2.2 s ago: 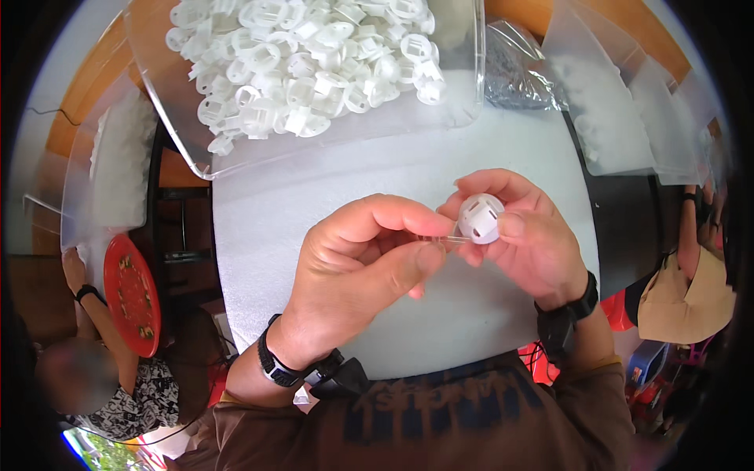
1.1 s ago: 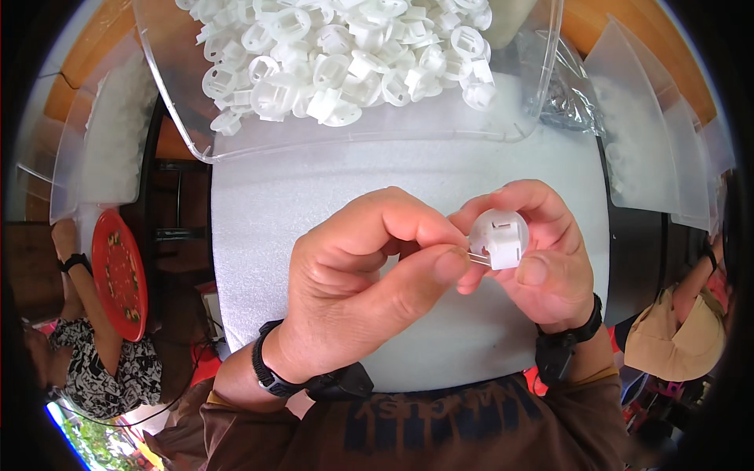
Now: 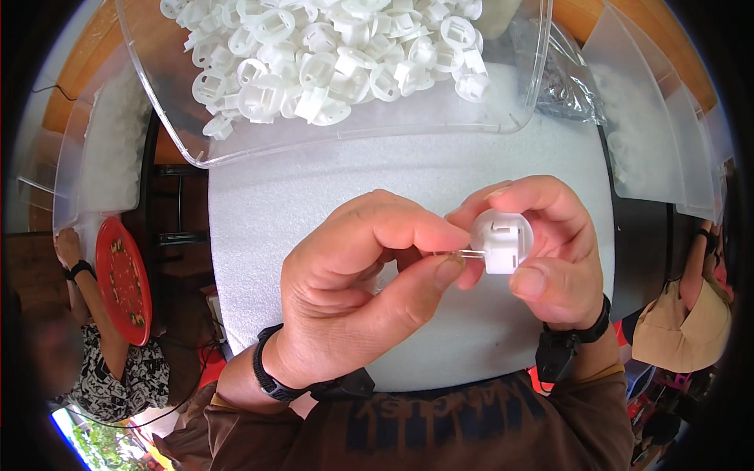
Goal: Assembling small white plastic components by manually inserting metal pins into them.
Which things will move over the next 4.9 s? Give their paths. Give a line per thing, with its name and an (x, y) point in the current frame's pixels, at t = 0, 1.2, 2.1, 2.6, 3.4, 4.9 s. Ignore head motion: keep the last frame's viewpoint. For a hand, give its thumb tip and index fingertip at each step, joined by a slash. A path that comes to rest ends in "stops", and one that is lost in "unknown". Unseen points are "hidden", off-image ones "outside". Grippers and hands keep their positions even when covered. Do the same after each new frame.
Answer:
round white plastic component: (501, 240) (505, 244) (496, 244) (488, 241) (484, 247) (478, 254)
two-pronged metal pin: (464, 253) (476, 258) (478, 264) (482, 263) (478, 266) (452, 253)
left hand: (439, 266)/(452, 244) (445, 278)/(459, 255) (454, 275)/(469, 257) (453, 271)/(473, 253) (454, 269)/(464, 262) (437, 268)/(436, 249)
right hand: (527, 274)/(494, 178) (542, 252)/(474, 202) (513, 185)/(470, 257) (506, 190)/(459, 247) (508, 201)/(450, 242) (484, 296)/(486, 257)

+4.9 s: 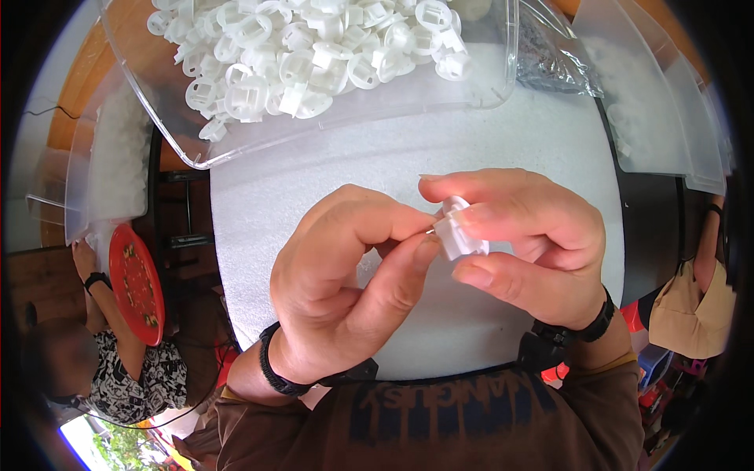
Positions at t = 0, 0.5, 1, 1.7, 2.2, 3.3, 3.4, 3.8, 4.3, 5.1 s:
round white plastic component: (458, 230) (457, 229) (452, 227) (659, 232) (649, 249) (540, 420) (539, 420) (542, 411) (637, 353) hidden
two-pronged metal pin: (431, 231) (424, 232) (427, 231) (644, 221) hidden hidden hidden hidden hidden hidden
left hand: (417, 246)/(415, 227) (418, 245)/(411, 221) (405, 245)/(405, 223) (417, 254)/(419, 244) (431, 266)/(437, 262) (498, 393)/(507, 378) (491, 391)/(503, 377) (497, 385)/(508, 367) (463, 353)/(476, 334) (338, 325)/(336, 318)
right hand: (470, 275)/(463, 232) (488, 266)/(454, 163) (477, 271)/(450, 185) (657, 243)/(663, 219) (647, 257)/(652, 239) (521, 424)/(559, 411) (520, 426)/(554, 412) (522, 421)/(557, 404) (614, 369)/(663, 340) (619, 235)/(633, 188)

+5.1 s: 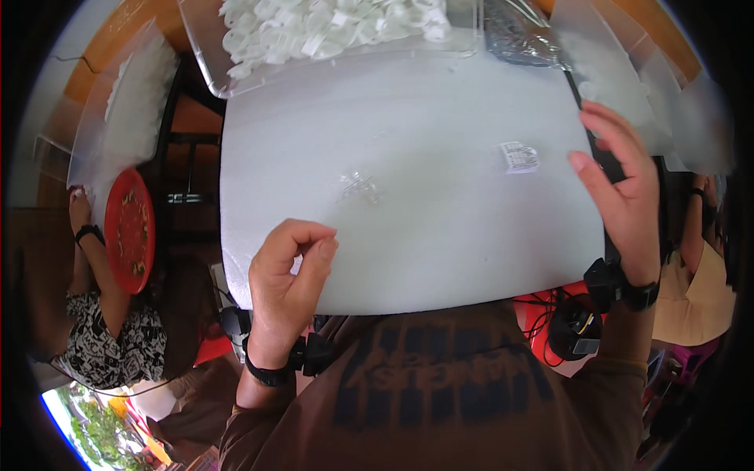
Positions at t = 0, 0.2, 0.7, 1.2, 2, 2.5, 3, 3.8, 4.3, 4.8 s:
small printed paper label: (518, 157) (518, 157) (505, 157) (496, 161) stops
round white plastic component: hidden hidden hidden hidden (400, 31) (464, 167) (460, 220) (493, 235) (492, 253) (489, 264)
two-pronged metal pin: hidden hidden hidden hidden hidden (371, 198) (371, 221) (458, 258) (468, 272) (475, 279)
left hand: (327, 244)/(325, 238) (311, 224)/(311, 212) (341, 221)/(339, 211) (354, 212)/(350, 189) (362, 207)/(364, 201) (355, 208)/(353, 199) (359, 233)/(357, 218) (436, 263)/(433, 250) (442, 271)/(436, 263) (454, 277)/(440, 271)
right hand: (583, 159)/(588, 117) (533, 172)/(534, 135) (512, 174)/(509, 151) (476, 108)/(466, 70) (402, 35)/(400, 28) (486, 166)/(478, 165) (473, 216)/(456, 200) (521, 248)/(484, 190) (513, 281)/(485, 205) (505, 290)/(482, 216)

